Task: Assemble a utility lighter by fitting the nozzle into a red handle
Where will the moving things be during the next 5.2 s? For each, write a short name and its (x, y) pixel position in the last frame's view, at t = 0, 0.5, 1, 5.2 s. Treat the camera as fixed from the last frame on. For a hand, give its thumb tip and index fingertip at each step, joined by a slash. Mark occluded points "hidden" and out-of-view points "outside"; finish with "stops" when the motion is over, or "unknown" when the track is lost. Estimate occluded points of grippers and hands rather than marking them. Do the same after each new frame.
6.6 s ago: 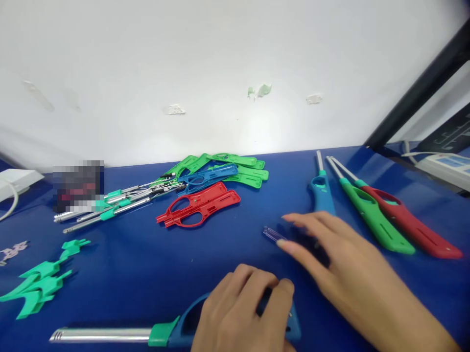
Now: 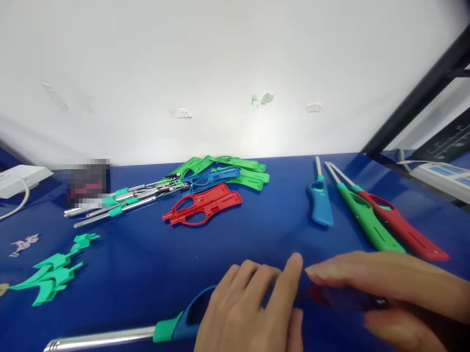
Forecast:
blue utility lighter: (192, 321) (191, 319) (192, 329) (321, 232)
left hand: (283, 297)/(300, 258) (289, 302)/(301, 277) (151, 330)/(173, 313) (170, 312)/(200, 317)

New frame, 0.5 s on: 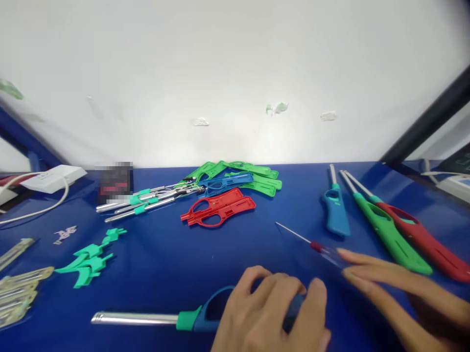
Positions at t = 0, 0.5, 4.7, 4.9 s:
blue utility lighter: (213, 313) (213, 322) (337, 242) (345, 235)
left hand: (305, 308)/(317, 284) (172, 322)/(191, 309) (191, 306)/(218, 314) (193, 303)/(217, 311)

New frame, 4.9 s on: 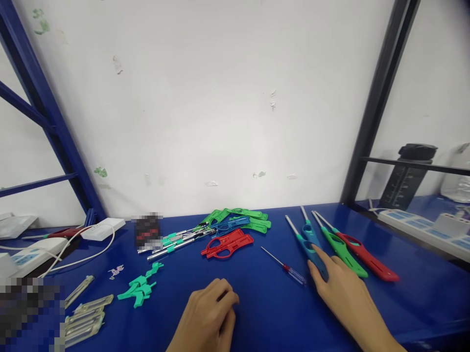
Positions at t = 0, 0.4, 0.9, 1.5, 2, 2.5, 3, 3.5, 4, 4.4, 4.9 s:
metal nozzle with green collar and wires: (173, 248) (173, 248) (173, 248) (173, 248) (173, 248) (173, 248) (173, 248) (173, 248) (172, 254) (166, 247) (162, 248)
left hand: (222, 302)/(238, 307) (222, 301)/(238, 304) (218, 296)/(215, 272) (221, 301)/(215, 275) (181, 280)/(176, 268) unknown
right hand: (308, 263)/(312, 252) (310, 262)/(319, 251) (257, 232)/(256, 220) (240, 259)/(235, 244) (239, 259)/(235, 245) (237, 264)/(232, 249) stops

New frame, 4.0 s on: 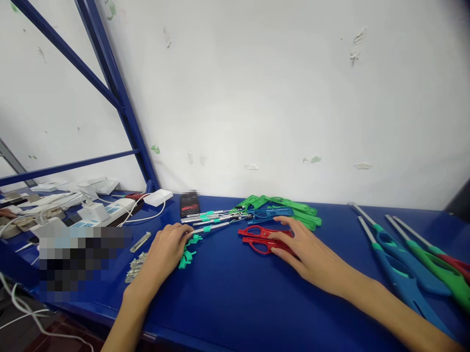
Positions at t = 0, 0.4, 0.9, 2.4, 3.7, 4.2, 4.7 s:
metal nozzle with green collar and wires: (209, 228) (205, 221) (202, 222) (202, 226) (190, 223) (225, 231) (240, 240)
left hand: (194, 237)/(191, 230) (187, 220)/(184, 215) (184, 216)/(181, 214) (189, 225)/(185, 223) (163, 210)/(165, 220) (200, 220)/(202, 227) (219, 227)/(220, 235)
right hand: (276, 252)/(269, 236) (276, 252)/(269, 236) (275, 253)/(269, 237) (232, 223)/(232, 214) (231, 243)/(230, 239) (263, 246)/(264, 251) (262, 248)/(266, 259)

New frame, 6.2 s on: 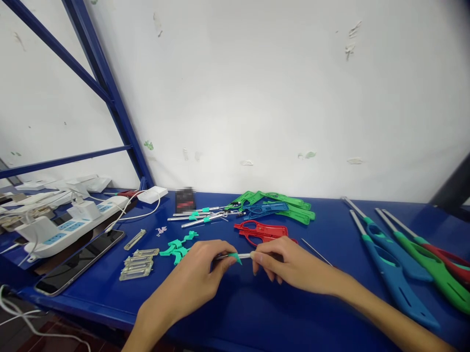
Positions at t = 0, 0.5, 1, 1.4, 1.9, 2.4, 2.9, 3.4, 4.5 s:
metal nozzle with green collar and wires: (236, 257) (224, 249) (229, 256) (235, 253) (238, 256) (237, 254) (236, 255) (237, 253) (239, 252)
red handle half shell: (266, 238) (266, 239) (262, 261) (260, 258) (263, 261) (263, 259) (262, 262) (263, 260) (260, 271)
left hand: (236, 254)/(240, 262) (225, 246)/(224, 256) (230, 257)/(230, 261) (235, 252)/(235, 261) (238, 259)/(237, 258) (237, 260)/(237, 255) (237, 262)/(236, 255) (237, 259)/(237, 253) (239, 261)/(237, 248)
right hand: (249, 261)/(257, 269) (268, 245)/(270, 237) (268, 253)/(269, 251) (262, 261)/(269, 261) (266, 257)/(269, 253) (264, 256)/(269, 255) (269, 269)/(270, 257) (269, 265)/(271, 257) (267, 268)/(264, 254)

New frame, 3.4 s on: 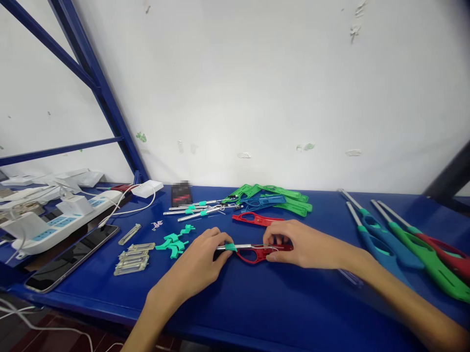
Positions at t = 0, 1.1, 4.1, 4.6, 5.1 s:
metal nozzle with green collar and wires: (234, 246) (236, 245) (233, 236) stops
red handle half shell: (261, 253) (259, 254) (256, 242) stops
left hand: (234, 252)/(233, 246) (236, 254)/(234, 241) (234, 246)/(229, 233) unknown
right hand: (266, 257)/(268, 249) (264, 260)/(261, 247) (260, 244)/(260, 232) stops

